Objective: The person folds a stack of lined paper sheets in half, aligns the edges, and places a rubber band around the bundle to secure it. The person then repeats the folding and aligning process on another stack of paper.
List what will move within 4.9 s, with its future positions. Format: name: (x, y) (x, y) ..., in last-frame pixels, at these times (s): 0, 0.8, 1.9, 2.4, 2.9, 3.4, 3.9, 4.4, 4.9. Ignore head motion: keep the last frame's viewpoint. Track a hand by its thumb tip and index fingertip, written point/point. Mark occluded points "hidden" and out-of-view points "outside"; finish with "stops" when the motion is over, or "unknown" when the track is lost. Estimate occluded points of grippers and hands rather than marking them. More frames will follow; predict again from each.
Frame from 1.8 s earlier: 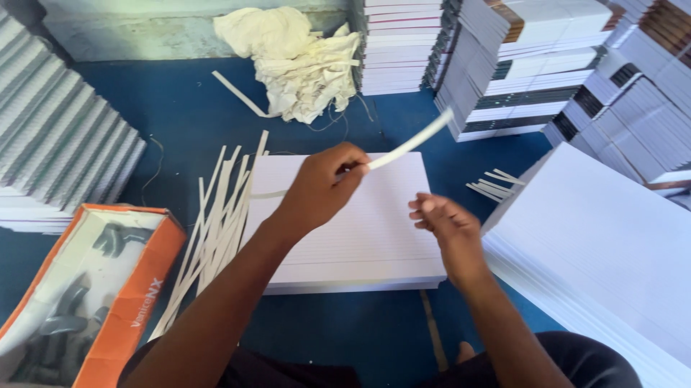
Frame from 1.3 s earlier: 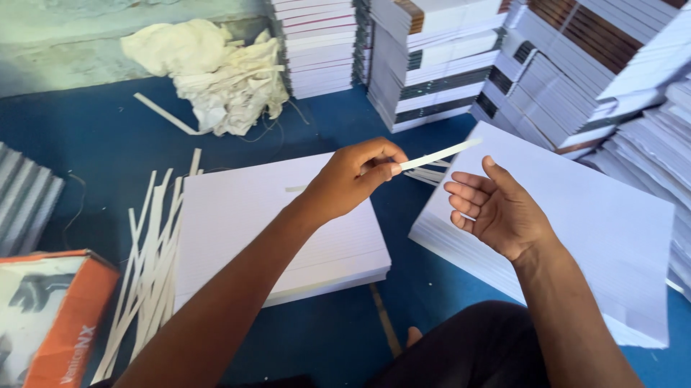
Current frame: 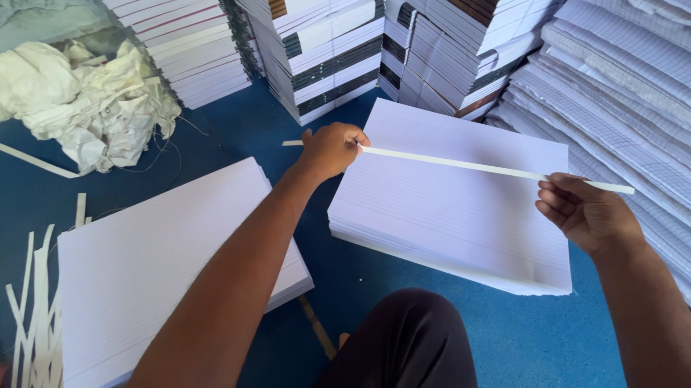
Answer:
long white paper strip: (458, 164) (469, 181) (467, 181) (468, 180) (467, 180) (469, 180) (468, 179) (470, 178) (462, 175)
left hand: (358, 149)/(367, 149) (387, 154)/(397, 157) (386, 160)/(363, 156) (383, 155)/(363, 164) (376, 151)/(361, 159) (377, 151)/(365, 161) (377, 152)/(361, 160) (376, 150)/(353, 151) (372, 138)/(328, 131)
right hand: (559, 178)/(554, 181) (574, 207)/(576, 216) (560, 208)/(615, 219) (565, 212)/(611, 214) (561, 210)/(582, 222) (565, 207)/(581, 218) (564, 204)/(575, 212) (568, 204)/(581, 212) (574, 188)/(581, 217)

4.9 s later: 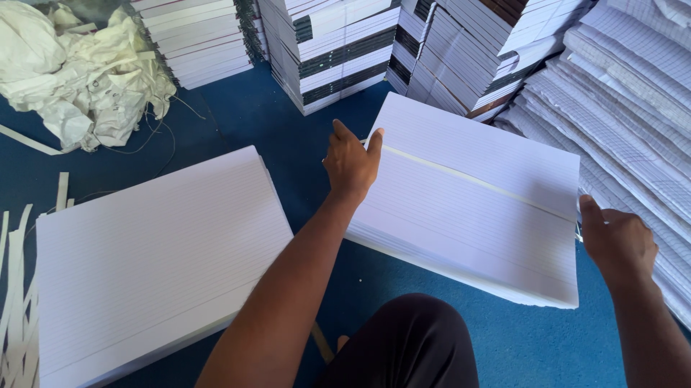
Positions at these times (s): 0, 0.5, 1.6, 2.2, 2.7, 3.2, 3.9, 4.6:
left hand: (381, 133)/(334, 123) (328, 132)/(303, 126) (262, 309)/(259, 283) (260, 299)/(259, 280) (264, 297)/(263, 282) (261, 291)/(262, 281) (266, 294)/(265, 277) (267, 296)/(264, 279)
right hand: (584, 200)/(586, 228) (553, 184)/(568, 198) (309, 256)/(315, 249) (326, 260)/(326, 249) (298, 233)/(309, 235) (314, 236)/(324, 242) (307, 253)/(315, 255) (307, 255)/(316, 256)

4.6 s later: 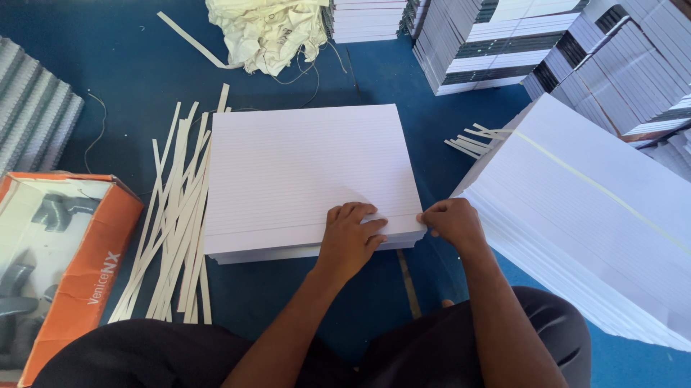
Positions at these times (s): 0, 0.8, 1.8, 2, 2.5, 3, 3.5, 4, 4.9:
left hand: (385, 240)/(385, 223) (406, 244)/(383, 222) (410, 205)/(402, 214) (404, 204)/(403, 211) (392, 186)/(391, 189) (387, 171)/(394, 165) (391, 167)/(385, 153) (388, 170)/(388, 155) (366, 143)/(372, 149)
right hand: (421, 217)/(428, 221) (428, 184)/(422, 210) (415, 177)/(403, 224) (421, 182)/(409, 224) (412, 210)/(419, 236) (411, 205)/(415, 225) (418, 210)/(418, 235) (420, 210)/(430, 238) (381, 225)/(402, 234)

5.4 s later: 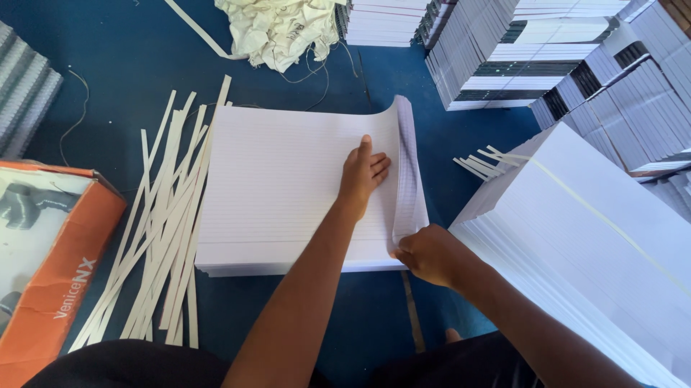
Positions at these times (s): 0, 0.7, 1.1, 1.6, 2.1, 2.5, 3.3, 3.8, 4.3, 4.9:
left hand: (366, 137)/(370, 146) (342, 137)/(357, 146) (340, 138)/(357, 146) (348, 138)/(361, 146) (387, 152)/(369, 144) (391, 158)/(369, 143) (388, 162)/(383, 143) (387, 169)/(390, 147) (395, 164)/(386, 150) (390, 165)/(389, 152)
right hand: (392, 254)/(403, 258) (404, 266)/(410, 264) (405, 268)/(412, 266) (405, 267)/(414, 264) (410, 268)/(413, 262) stops

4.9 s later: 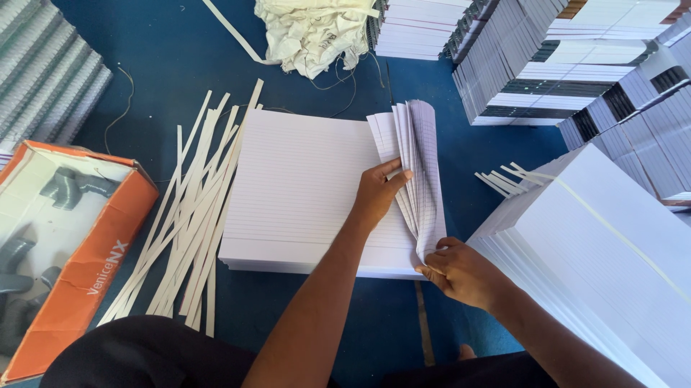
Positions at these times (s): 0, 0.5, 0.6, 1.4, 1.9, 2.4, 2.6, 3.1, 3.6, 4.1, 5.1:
left hand: (411, 174)/(410, 161) (404, 175)/(399, 152) (398, 178)/(385, 140) (417, 174)/(407, 162) (415, 176)/(406, 163) (408, 178)/(402, 158) (400, 181)/(392, 147) (412, 174)/(406, 165) (410, 186)/(405, 163) (402, 191)/(398, 149) (417, 180)/(407, 167)

